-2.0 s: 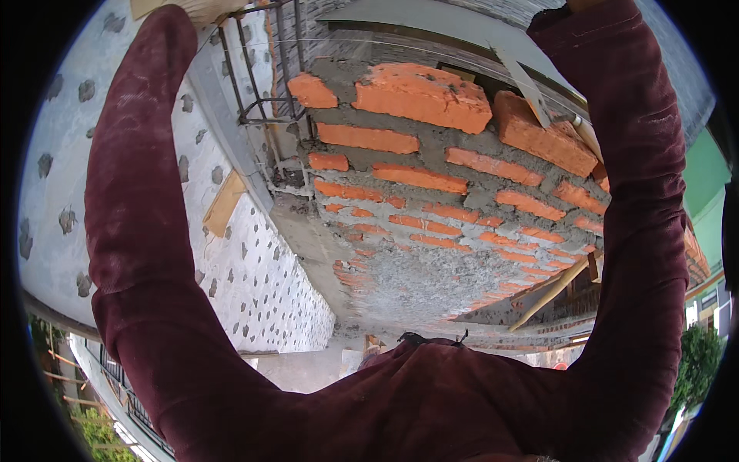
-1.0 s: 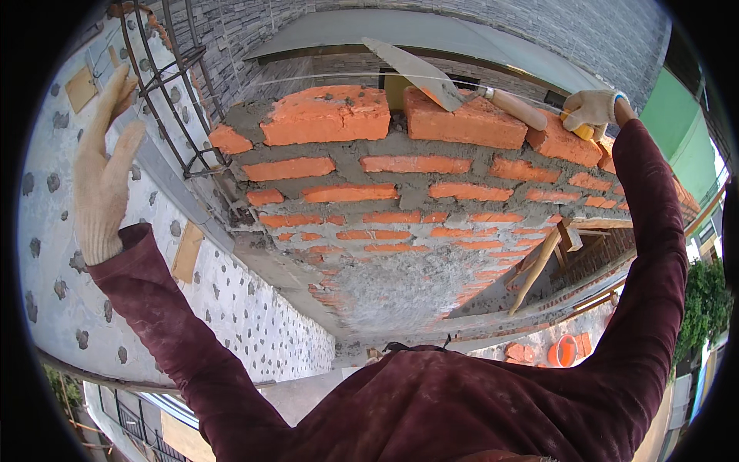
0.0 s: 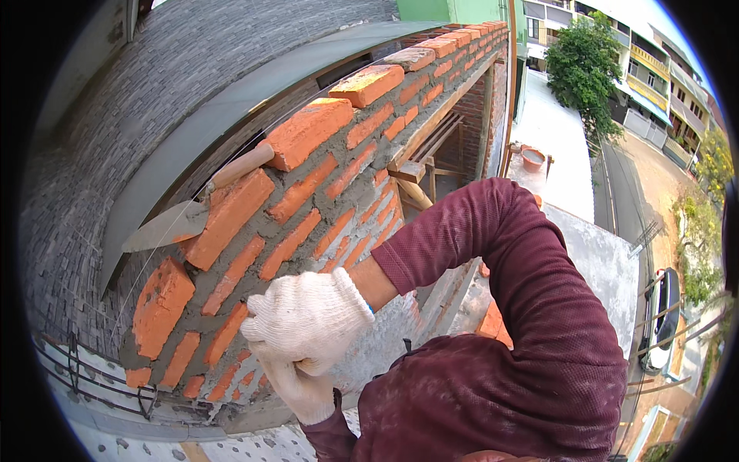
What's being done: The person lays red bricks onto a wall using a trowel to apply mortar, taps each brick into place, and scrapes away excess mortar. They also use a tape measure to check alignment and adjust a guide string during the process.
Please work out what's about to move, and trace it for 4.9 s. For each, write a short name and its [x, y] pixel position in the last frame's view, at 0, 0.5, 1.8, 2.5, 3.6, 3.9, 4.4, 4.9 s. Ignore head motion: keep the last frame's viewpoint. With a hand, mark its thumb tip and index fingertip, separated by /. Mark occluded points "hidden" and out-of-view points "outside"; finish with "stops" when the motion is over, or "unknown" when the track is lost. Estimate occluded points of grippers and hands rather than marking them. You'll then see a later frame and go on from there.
yellow tape measure: [218, 318] [171, 308] [109, 366] [63, 343] [425, 299] [426, 300] [436, 303] [431, 307]
left hand: [268, 345]/[265, 314] [229, 380]/[230, 377] [134, 368]/[133, 365] [135, 394]/[129, 392] [107, 395]/[99, 389] [106, 395]/[98, 388] [113, 399]/[104, 393] [113, 409]/[107, 419]
right hand: [303, 353]/[279, 339] [171, 301]/[156, 304] unknown

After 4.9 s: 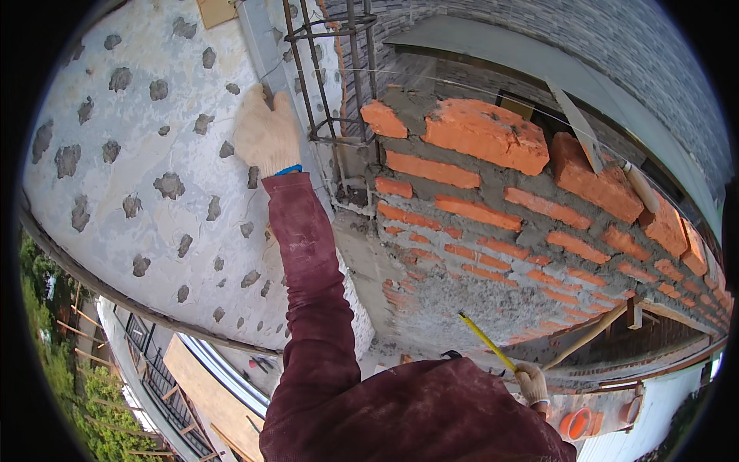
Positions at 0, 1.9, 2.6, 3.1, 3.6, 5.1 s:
yellow tape measure: [517, 373] [519, 393] [499, 412] [465, 444] [455, 419] outside
left hand: [283, 94]/[259, 90] [268, 93]/[290, 72] [229, 100]/[262, 94] [259, 91]/[279, 79] [590, 345]/[615, 312] [679, 216]/[681, 185]
right hand: [519, 375]/[516, 371] [522, 398]/[519, 392] [502, 412]/[498, 407] [465, 444]/[461, 441] [435, 443]/[431, 440] [388, 459]/[382, 459]

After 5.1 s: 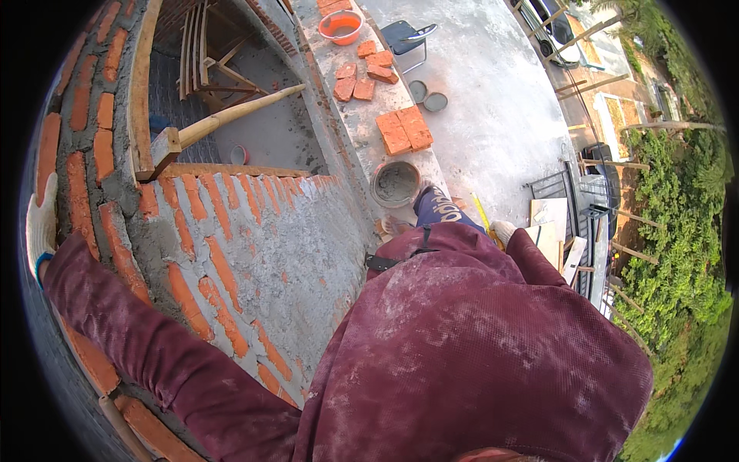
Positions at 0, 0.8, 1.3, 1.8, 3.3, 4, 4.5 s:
yellow tape measure: [494, 234] hidden hidden [456, 118] [427, 30] [428, 13] outside
right hand: [488, 236]/[491, 239] [492, 202]/[484, 189] [491, 180]/[487, 177] [456, 121]/[455, 119] [415, 33]/[419, 32] [421, 5]/[424, 12] outside

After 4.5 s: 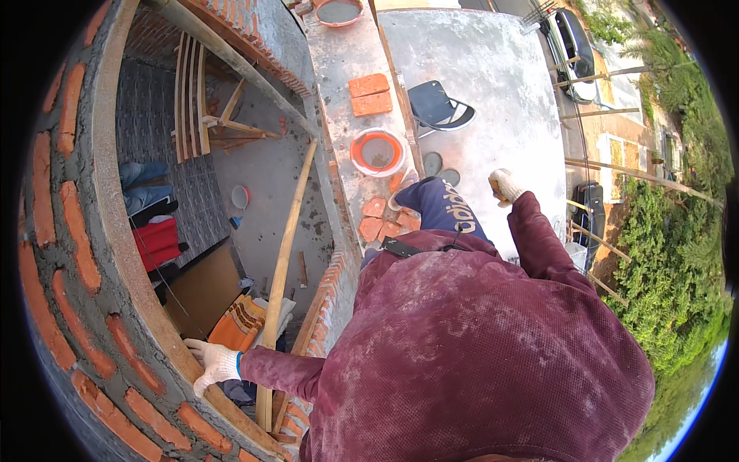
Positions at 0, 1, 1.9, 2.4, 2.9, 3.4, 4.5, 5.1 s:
yellow tape measure: [497, 187] [505, 161] [495, 66] [457, 12] hidden hidden outside outside
left hand: [191, 390]/[183, 358] [188, 374]/[179, 340] [99, 181]/[103, 169] [88, 176]/[97, 181] outside/[187, 25] outside outside unknown
right hand: [489, 180]/[491, 183] [498, 159]/[500, 161] [489, 68]/[488, 65] [453, 15]/[451, 15] outside outside outside outside

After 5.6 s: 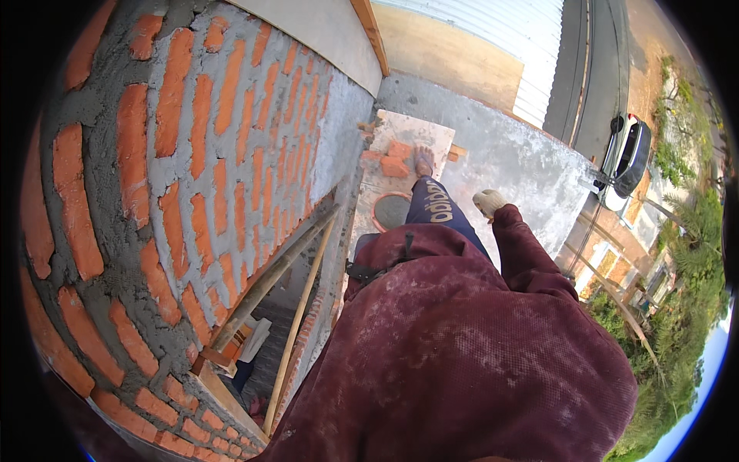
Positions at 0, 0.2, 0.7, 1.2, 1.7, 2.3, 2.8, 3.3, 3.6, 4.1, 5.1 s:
yellow tape measure: [480, 207] [475, 169] [463, 159] [441, 108] outside hidden hidden hidden hidden hidden hidden
right hand: [475, 199]/[478, 204] [469, 164]/[471, 168] [455, 157]/[455, 159] [434, 91]/[432, 100] outside unknown

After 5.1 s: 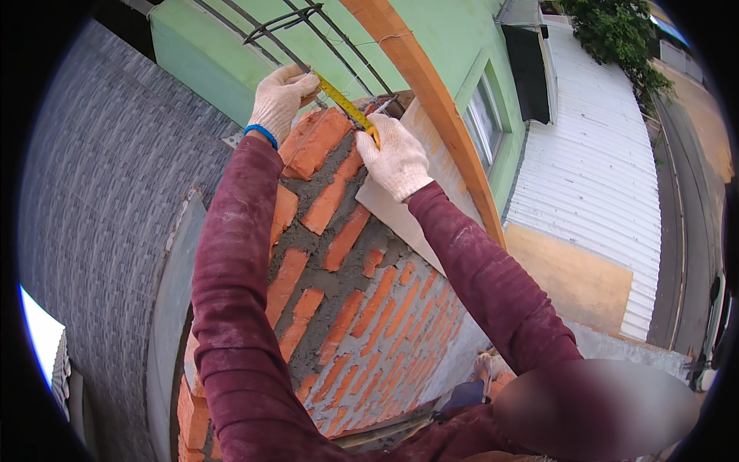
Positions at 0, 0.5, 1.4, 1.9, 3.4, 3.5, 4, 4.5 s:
yellow tape measure: [373, 136] [376, 137] [381, 136] [382, 134] [259, 191] [261, 189] [267, 189] [267, 189]
thin white guide string: hidden hidden hidden hidden [227, 301] [226, 299] [262, 116] [339, 98]
left hand: [316, 76]/[311, 70] [314, 78]/[306, 71] [316, 80]/[313, 76] [316, 84]/[313, 82] [211, 314]/[202, 283] [204, 304]/[195, 274] [255, 109]/[252, 94] [321, 101]/[316, 89]
right hand: [364, 137]/[372, 119] [364, 136]/[373, 121] [368, 137]/[375, 121] [367, 134]/[374, 119] [252, 231]/[247, 198] [251, 229]/[242, 194] [245, 178]/[245, 155] [359, 86]/[351, 77]

